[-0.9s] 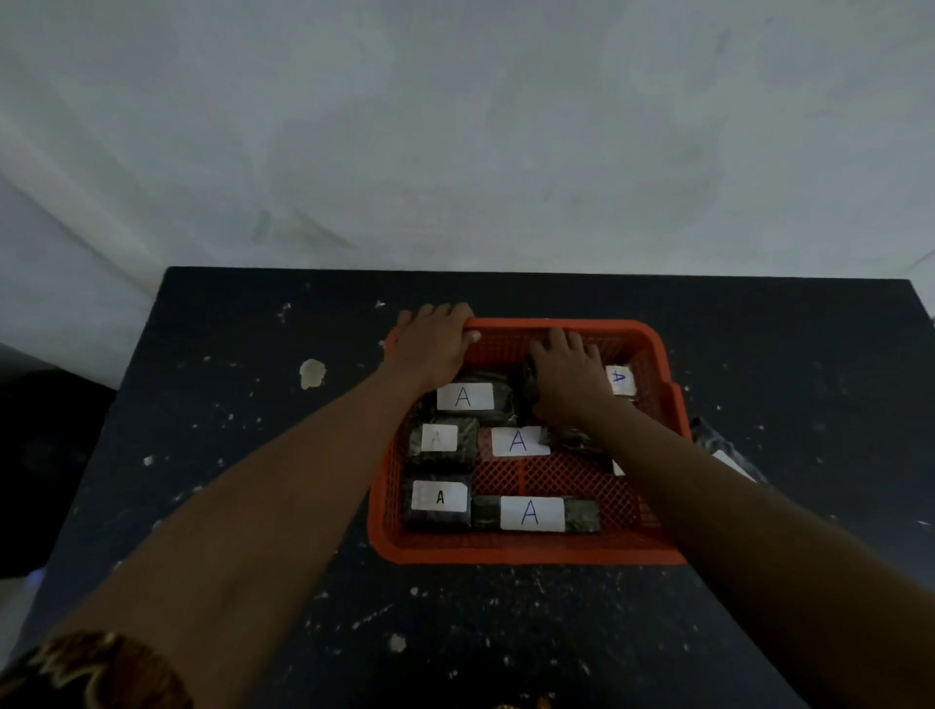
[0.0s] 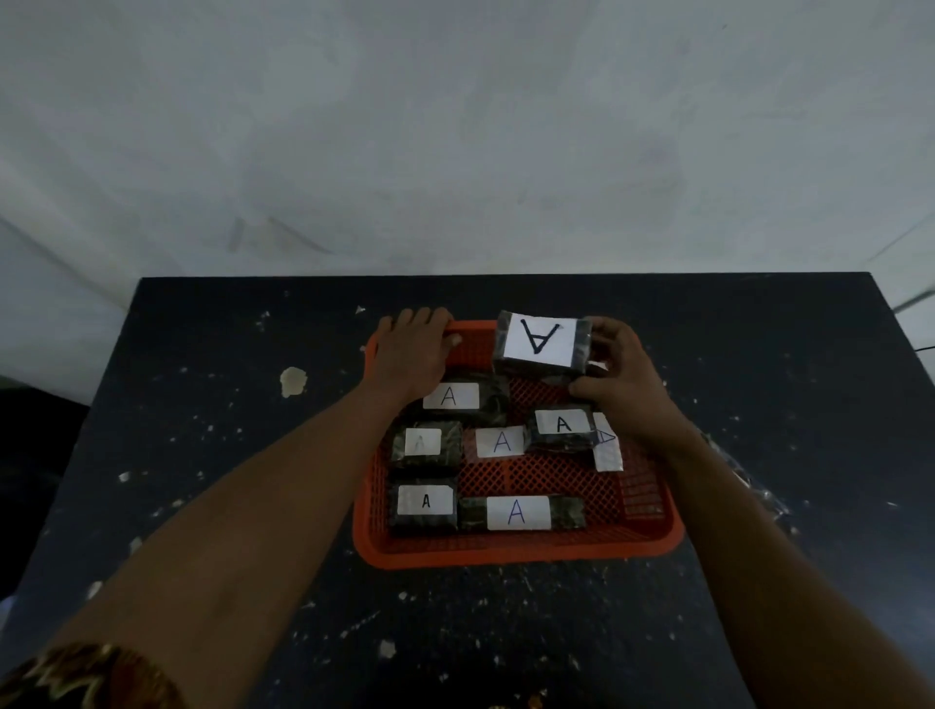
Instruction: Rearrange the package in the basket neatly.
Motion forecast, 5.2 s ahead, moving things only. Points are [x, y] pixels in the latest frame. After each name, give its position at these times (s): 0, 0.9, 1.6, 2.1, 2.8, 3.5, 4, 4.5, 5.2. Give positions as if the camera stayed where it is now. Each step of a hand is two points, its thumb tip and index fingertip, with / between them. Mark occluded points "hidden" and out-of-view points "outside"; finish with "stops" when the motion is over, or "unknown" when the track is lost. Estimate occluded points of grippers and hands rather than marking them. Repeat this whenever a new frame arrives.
black package with large bold A label: [542, 342] [556, 345] [539, 375] [536, 385] [542, 373] [547, 363] stops
small black package with black A label: [562, 428] [562, 428] [562, 428] [562, 428] [562, 428] [563, 434] [548, 409] [547, 399] [559, 405]
left hand: [454, 332]/[448, 326] [453, 333]/[448, 328] [453, 333]/[447, 326] [454, 333]/[449, 326] [454, 334]/[450, 326] [462, 339]/[451, 327] [455, 336]/[450, 328] [458, 325]/[455, 320] [564, 416]/[556, 413]
right hand: [563, 387]/[579, 328] [560, 359]/[580, 323] [535, 371]/[517, 336] [530, 406]/[515, 364] [543, 381]/[521, 348] [540, 458]/[531, 414] [536, 426]/[528, 395] [541, 428]/[530, 387] [651, 419]/[655, 409]

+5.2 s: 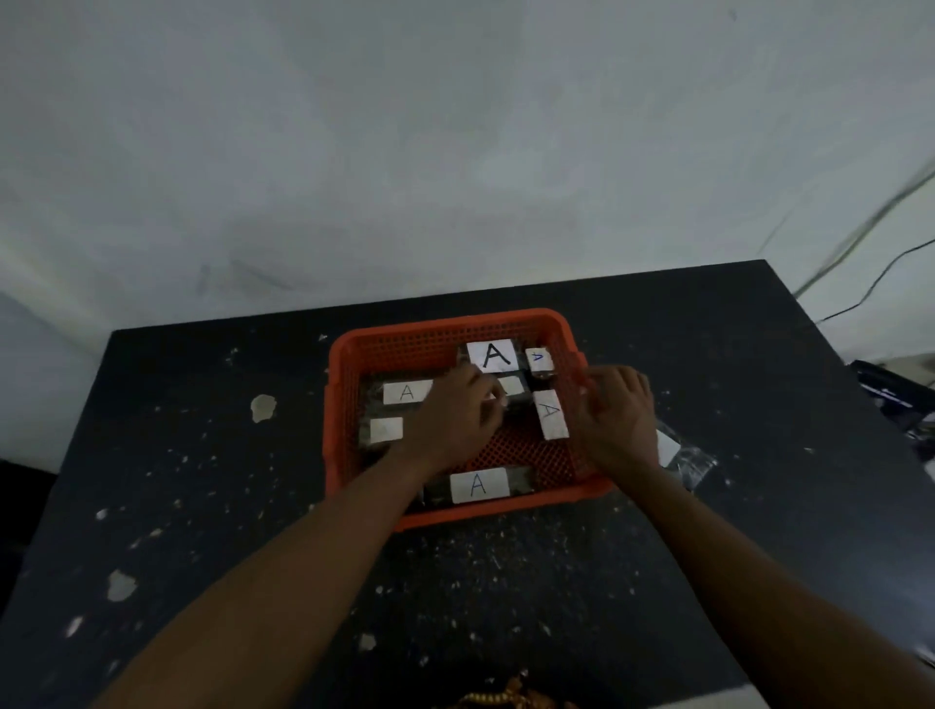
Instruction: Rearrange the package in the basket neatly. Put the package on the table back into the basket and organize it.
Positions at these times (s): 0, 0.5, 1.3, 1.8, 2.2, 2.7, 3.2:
long plastic-wrapped package with blue A label: [676, 455] [632, 433] [613, 330] [489, 421] [477, 442] [476, 444] [485, 455]
left hand: [503, 397]/[498, 397] [589, 498]/[563, 497] [582, 497]/[551, 505] [494, 509]/[477, 508] [471, 514]/[455, 499] stops
right hand: [579, 391]/[582, 382] [644, 474]/[665, 437] [641, 387]/[672, 339] [535, 447]/[518, 409] [514, 458]/[496, 426] [508, 467]/[494, 431] [496, 493]/[513, 505]

